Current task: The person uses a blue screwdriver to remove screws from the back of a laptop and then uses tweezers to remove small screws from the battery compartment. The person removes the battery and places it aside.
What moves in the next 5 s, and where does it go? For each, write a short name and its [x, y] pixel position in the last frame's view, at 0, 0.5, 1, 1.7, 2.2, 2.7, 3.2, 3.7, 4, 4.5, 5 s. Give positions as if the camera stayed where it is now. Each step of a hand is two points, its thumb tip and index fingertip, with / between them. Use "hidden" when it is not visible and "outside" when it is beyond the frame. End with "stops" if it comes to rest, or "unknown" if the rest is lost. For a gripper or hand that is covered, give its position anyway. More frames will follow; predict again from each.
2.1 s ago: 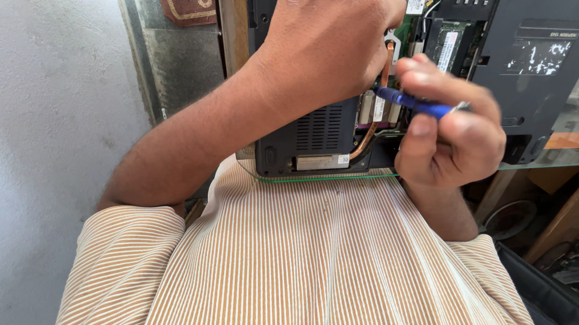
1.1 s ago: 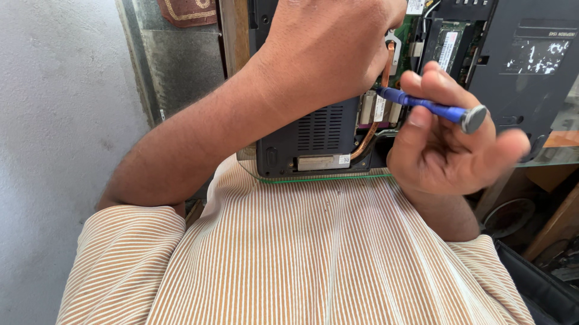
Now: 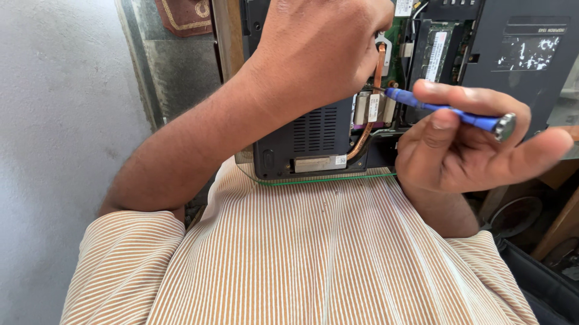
blue screwdriver: [443, 110] [528, 158] [445, 137] [449, 138] [456, 136] [501, 146] [453, 157] [449, 148] [445, 144] [472, 92] [471, 101]
left hand: [377, 42]/[373, 30] [375, 40]/[382, 27] [355, 72]/[365, 77] [360, 72]/[351, 83] [361, 67]/[356, 79] [365, 74]/[352, 81] [374, 70]/[358, 79] [379, 71]/[364, 76] [380, 72]/[365, 78] [376, 70]/[368, 78] [381, 72]/[367, 78]
right hand: [442, 118]/[563, 143] [513, 149]/outside [410, 121]/[470, 95] [412, 122]/[476, 97] [432, 120]/[484, 91] [507, 158]/[566, 131] [452, 174]/[491, 169] [431, 154]/[492, 152] [455, 146]/[524, 138] [472, 95]/[553, 90] [441, 92]/[515, 100]

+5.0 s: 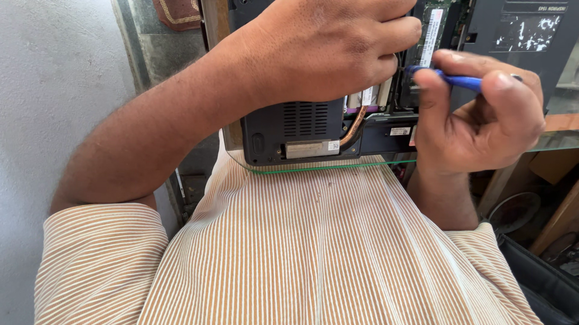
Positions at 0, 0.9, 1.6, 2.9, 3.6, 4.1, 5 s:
blue screwdriver: [458, 80] [483, 91] [399, 138] [440, 152] [447, 107] [428, 108] [401, 112]
left hand: [369, 55]/[355, 62] [373, 56]/[354, 63] [380, 58]/[359, 62] [379, 53]/[357, 57] [368, 59]/[367, 60] [378, 61]/[380, 62] [364, 68]/[356, 67]
right hand: [429, 74]/[501, 78] [472, 98]/outside [379, 139]/[436, 153] [460, 163]/[534, 169] [401, 104]/[427, 81] [377, 112]/[400, 74] [373, 106]/[388, 72]

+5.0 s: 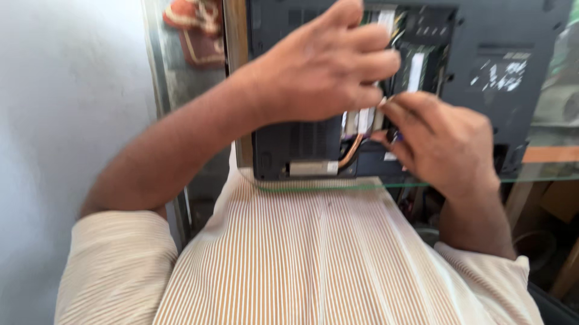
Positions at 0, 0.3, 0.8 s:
blue screwdriver: [398, 139] [399, 133] [411, 128]
right hand: [372, 133]/[384, 103] [375, 136]/[391, 107] [396, 135]/[407, 108]

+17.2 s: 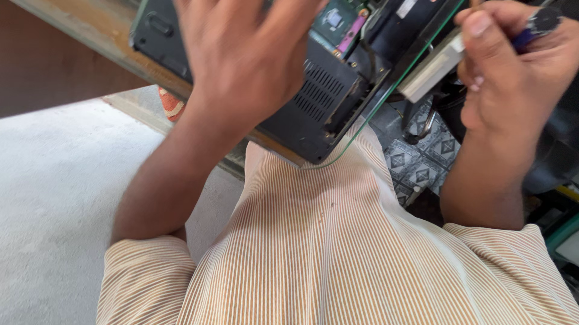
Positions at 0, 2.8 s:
right hand: [478, 16]/[468, 30] outside

